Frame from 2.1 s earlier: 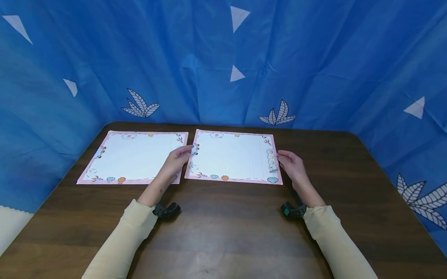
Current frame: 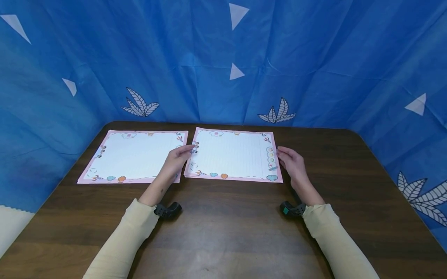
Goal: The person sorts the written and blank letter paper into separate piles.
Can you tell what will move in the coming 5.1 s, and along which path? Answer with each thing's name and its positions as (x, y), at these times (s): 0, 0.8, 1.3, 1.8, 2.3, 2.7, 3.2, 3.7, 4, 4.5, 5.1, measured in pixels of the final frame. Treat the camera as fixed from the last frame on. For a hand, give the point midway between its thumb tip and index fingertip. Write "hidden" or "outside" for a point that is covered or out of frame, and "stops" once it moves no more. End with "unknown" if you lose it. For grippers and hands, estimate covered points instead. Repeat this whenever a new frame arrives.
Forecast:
pink-bordered letter paper: (234, 154) (232, 155) (233, 155) (233, 155) (234, 155) (233, 154) (231, 152) (227, 148) (219, 145) (195, 143) (172, 150)
left hand: (190, 150) (187, 150) (188, 152) (188, 152) (188, 153) (187, 154) (184, 153) (177, 150) (167, 147) (139, 145) (114, 154)
right hand: (280, 150) (279, 153) (277, 155) (277, 154) (277, 155) (277, 155) (278, 153) (276, 151) (267, 147) (243, 145) (219, 151)

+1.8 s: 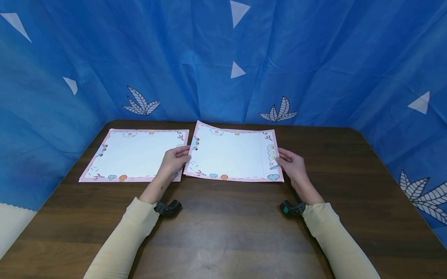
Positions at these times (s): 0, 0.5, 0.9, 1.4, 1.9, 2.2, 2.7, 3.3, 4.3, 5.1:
pink-bordered letter paper: (234, 153) (235, 154) (234, 153) (232, 150) (228, 147) (219, 144) (196, 142) (173, 149) (137, 152) (138, 155)
left hand: (189, 151) (189, 152) (188, 153) (185, 152) (178, 149) (168, 146) (140, 144) (115, 153) (77, 156) (78, 161)
right hand: (278, 153) (278, 154) (278, 154) (279, 152) (277, 149) (268, 146) (244, 144) (220, 150) (183, 152) (180, 155)

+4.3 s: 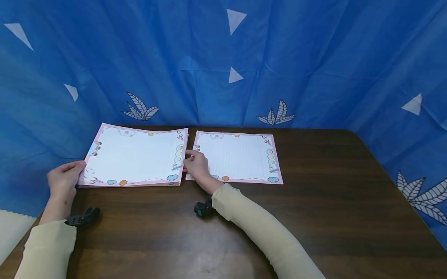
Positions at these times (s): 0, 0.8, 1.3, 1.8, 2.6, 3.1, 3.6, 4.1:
right hand: (183, 156) (180, 159) (180, 164) (179, 165) (241, 157) (283, 149) (280, 154) (281, 153)

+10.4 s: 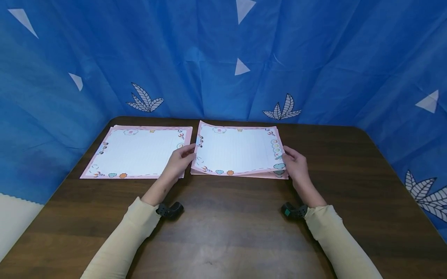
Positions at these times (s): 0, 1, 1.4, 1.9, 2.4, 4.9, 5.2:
pink-bordered letter paper: (238, 150) (238, 151) (230, 147) (210, 145) (180, 142) (141, 153) (139, 154)
left hand: (194, 149) (191, 150) (182, 147) (159, 145) (123, 146) unknown
right hand: (286, 150) (284, 152) (280, 148) (258, 146) (226, 146) (181, 164) (180, 164)

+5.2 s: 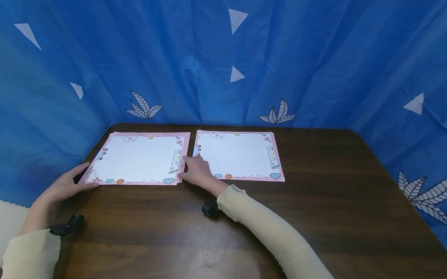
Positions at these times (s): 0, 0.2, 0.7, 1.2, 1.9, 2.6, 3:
right hand: (178, 168) (176, 169) (177, 169) (177, 169) (177, 170) (181, 166) (216, 153)

